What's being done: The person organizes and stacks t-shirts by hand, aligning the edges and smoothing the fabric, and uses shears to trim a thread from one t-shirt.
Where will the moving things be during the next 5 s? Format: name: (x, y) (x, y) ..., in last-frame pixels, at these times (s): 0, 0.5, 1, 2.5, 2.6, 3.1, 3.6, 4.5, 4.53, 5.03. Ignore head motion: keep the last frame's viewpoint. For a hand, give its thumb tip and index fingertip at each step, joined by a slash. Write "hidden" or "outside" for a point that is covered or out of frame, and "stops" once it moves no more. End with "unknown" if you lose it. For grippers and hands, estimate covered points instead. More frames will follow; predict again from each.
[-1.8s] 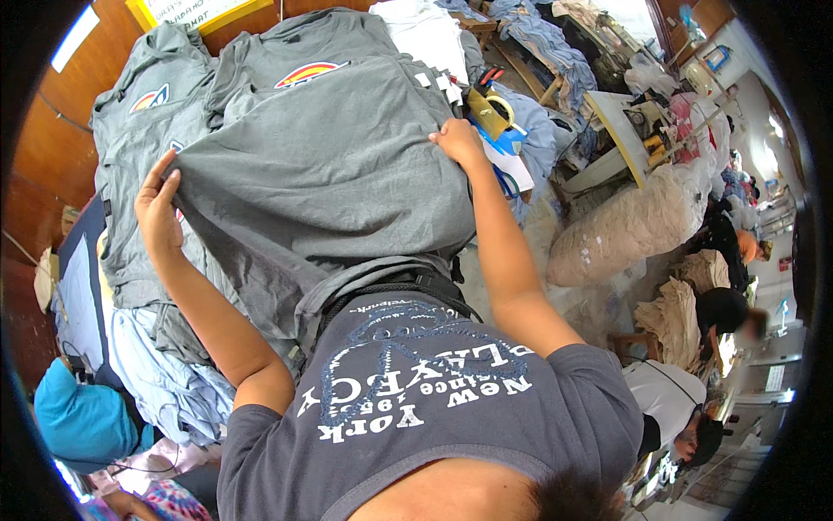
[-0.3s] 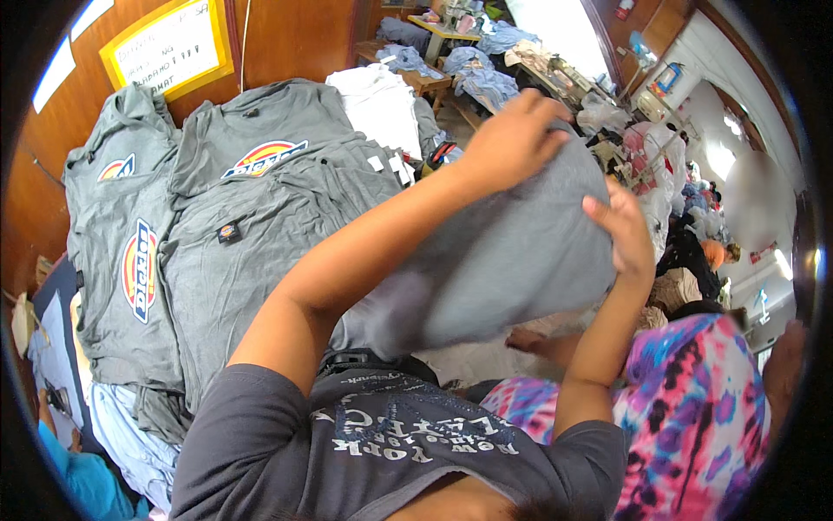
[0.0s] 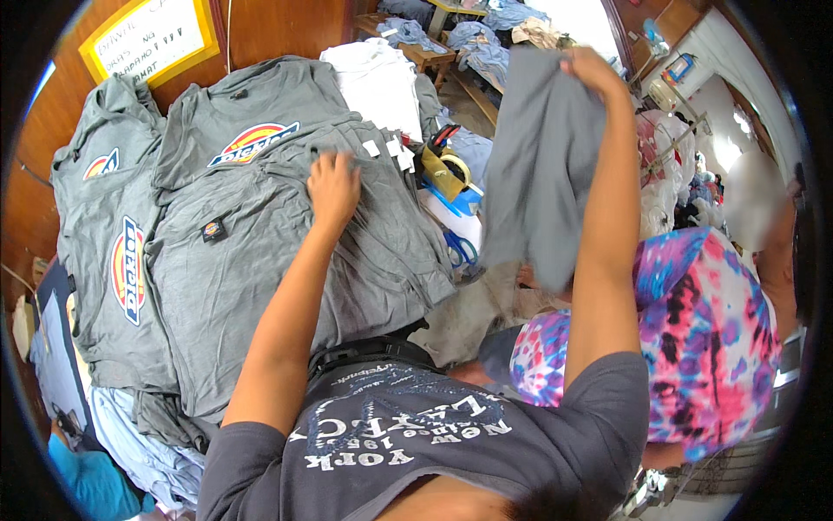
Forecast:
grey t-shirt: (547, 163) (395, 53) (400, 107) stops
grey t-shirt: (267, 280) (267, 280) (267, 280) (295, 290) (286, 295) (300, 303) (286, 319) (277, 496) (270, 481) (301, 331)
left hand: (363, 166)/(359, 152) (364, 184)/(361, 175) (293, 273)/(287, 249) (209, 253)/(209, 240) (222, 257)/(245, 244) (186, 372)/(191, 362) (201, 446)/(178, 420) (73, 261)/(63, 223) (79, 216)/(73, 178) (221, 255)/(197, 226)
right hand: (562, 61)/(564, 59) (405, 94)/(392, 83) (400, 250)/(403, 229) (299, 145)/(303, 142) (273, 197)/(270, 187) (315, 161)/(316, 146) (294, 177)/(290, 162) (465, 402)/(452, 404) (460, 371)/(450, 371) (457, 254)/(457, 233)

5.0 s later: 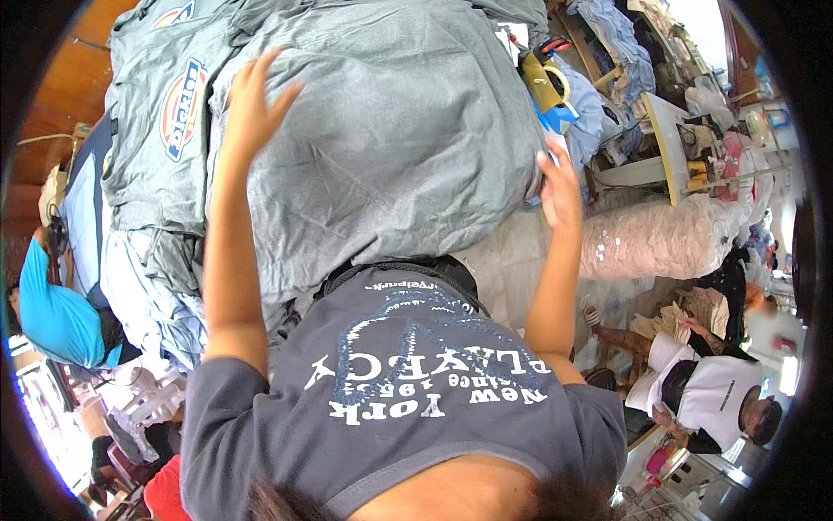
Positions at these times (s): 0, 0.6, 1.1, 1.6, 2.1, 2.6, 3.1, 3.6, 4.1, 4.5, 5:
grey t-shirt: (377, 150) (356, 123) (349, 107) (364, 107) (372, 120) (351, 101) (338, 102) (354, 92) (360, 84) (337, 96) (320, 97)
left hand: (294, 87)/(275, 54) (178, 139)/(175, 142) (208, 167)/(200, 166) (211, 211)/(209, 198) (195, 223)/(191, 210) (201, 178)/(207, 181) (200, 174)/(194, 170) (325, 170)/(310, 132) (328, 132)/(333, 112) (279, 147)/(264, 131) (221, 177)/(216, 162)
right hand: (543, 155)/(545, 138) (579, 88)/(580, 78) (544, 113)/(551, 102) (534, 142)/(534, 130) (548, 135)/(546, 131) (525, 90)/(523, 88) (534, 90)/(531, 89) (433, 142)/(430, 113) (511, 99)/(511, 85) (430, 128)/(439, 101) (432, 111)/(436, 98)

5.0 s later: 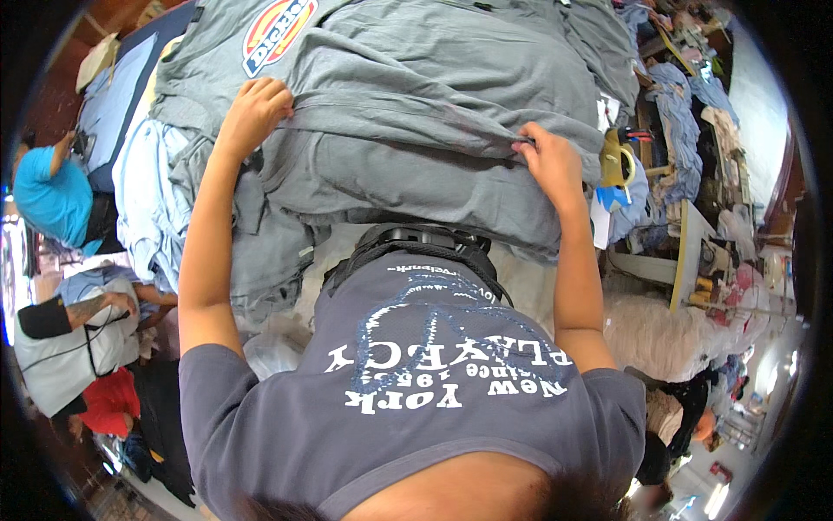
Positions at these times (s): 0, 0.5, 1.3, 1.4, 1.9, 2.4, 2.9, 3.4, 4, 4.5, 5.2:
grey t-shirt: (429, 85) (451, 71) (393, 86) (390, 89) (388, 84) (395, 87) (384, 86) (374, 84) stops
blue-handled scissors: hidden hidden (581, 211) (581, 211) (611, 222) (503, 233) (492, 215) (485, 206) (481, 202) stops
left hand: (293, 113)/(295, 96) (309, 152)/(307, 141) (451, 171)/(455, 172) (456, 169)/(461, 168) (473, 186)/(464, 153) (474, 195)/(454, 139) (468, 196)/(448, 134) (455, 188)/(438, 137) (440, 178)/(428, 137) (432, 167)/(421, 136) (438, 169)/(422, 134)
right hand: (520, 147)/(528, 136) (560, 63)/(563, 63) (583, 228)/(593, 214) (579, 229)/(593, 217) (597, 235)/(610, 215) (493, 264)/(517, 231) (490, 250)/(504, 213) (486, 241)/(503, 203) (479, 236)/(497, 198) (483, 236)/(491, 204) (478, 236)/(487, 202)

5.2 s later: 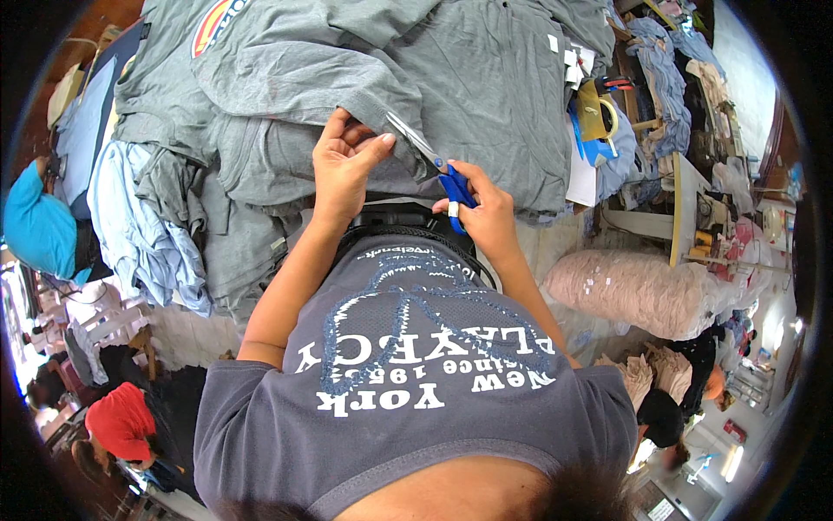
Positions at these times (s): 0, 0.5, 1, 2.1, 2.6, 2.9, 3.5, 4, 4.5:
grey t-shirt: (310, 61) (308, 62) (306, 61) (352, 86) (341, 89) (329, 80) (321, 79) stops
blue-handled scissors: (441, 167) (439, 159) (433, 149) (563, 197) (484, 164) (365, 151) (352, 150) stops
left hand: (392, 139)/(372, 105) (397, 143)/(378, 106) (403, 148)/(383, 106) (242, 103)/(230, 92) (308, 144)/(306, 134) (300, 149)/(297, 134) stops
right hand: (449, 204)/(454, 168) (438, 199)/(454, 157) (433, 188)/(451, 147) (544, 219)/(559, 184) (467, 190)/(478, 147) (382, 186)/(388, 142) (367, 186)/(373, 147) (365, 191)/(375, 144) (368, 192)/(377, 153)

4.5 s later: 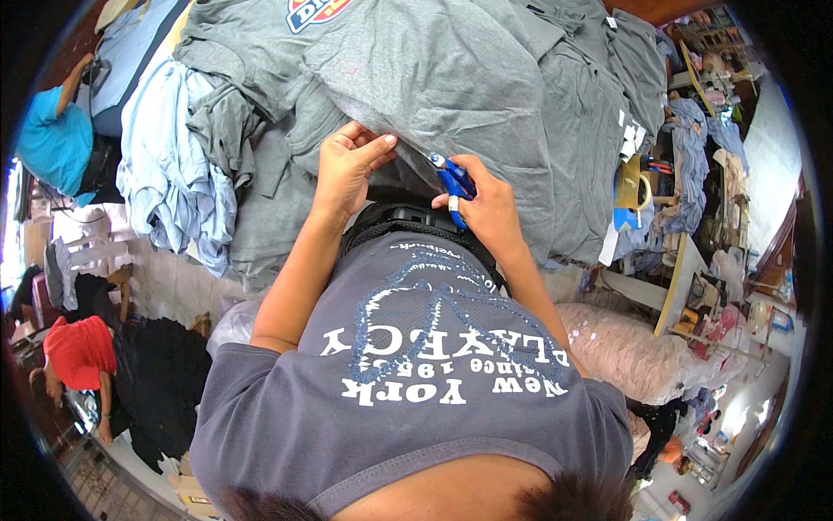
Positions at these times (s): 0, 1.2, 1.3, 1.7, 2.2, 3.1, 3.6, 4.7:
blue-handled scissors: (440, 162) (439, 160) (439, 160) (425, 142) (461, 153) (444, 168) (443, 172) (454, 167)
left hand: (394, 138)/(389, 123) (382, 132)/(377, 117) (378, 131)/(372, 115) (379, 129)/(373, 112) (385, 133)/(374, 112) (396, 151)/(390, 130) (399, 149)/(391, 129) (393, 133)/(393, 125)
right hand: (439, 201)/(457, 167) (438, 198)/(457, 166) (437, 197)/(458, 164) (423, 185)/(445, 145) (446, 184)/(463, 157) (444, 205)/(465, 167) (446, 204)/(461, 170) (439, 205)/(464, 176)

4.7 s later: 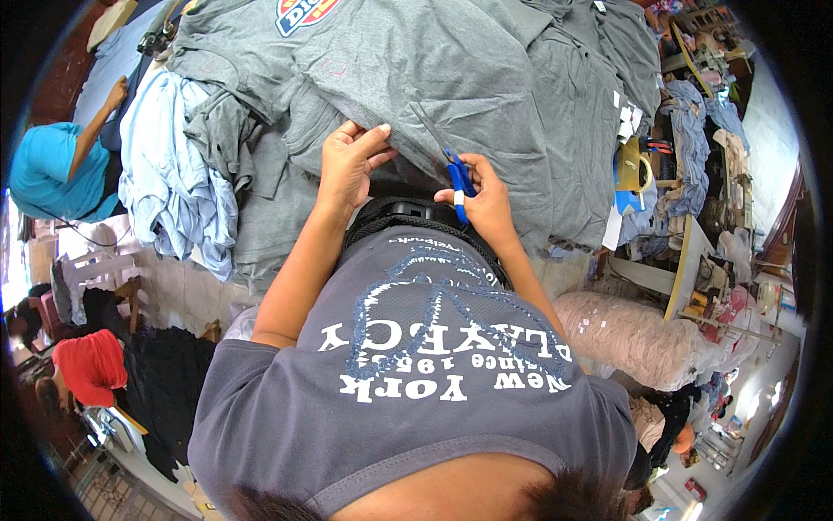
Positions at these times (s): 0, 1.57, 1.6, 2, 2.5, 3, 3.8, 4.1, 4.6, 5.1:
grey t-shirt: (427, 76) (432, 63) (432, 61) (425, 46) (474, 49) (492, 55) (511, 97) (504, 98) (508, 100) (449, 94)
blue-handled scissors: (450, 158) (431, 128) (430, 122) (520, 121) (546, 133) (535, 112) (654, 201) (647, 211) (654, 217) (541, 220)
left hand: (386, 127)/(386, 120) (416, 131)/(391, 95) (423, 132)/(394, 90) (366, 58)/(346, 39) (487, 100)/(461, 56) (491, 116)/(473, 76) (411, 101)/(415, 71) (385, 87)/(387, 63) (305, 0)/outside (321, 69)/(352, 59)
right hand: (437, 197)/(461, 166) (419, 166)/(447, 126) (418, 160)/(446, 121) (492, 143)/(522, 114) (511, 150)/(551, 122) (502, 137)/(539, 110) (624, 205)/(649, 198) (622, 216)/(645, 208) (623, 214)/(647, 210) (521, 234)/(544, 213)

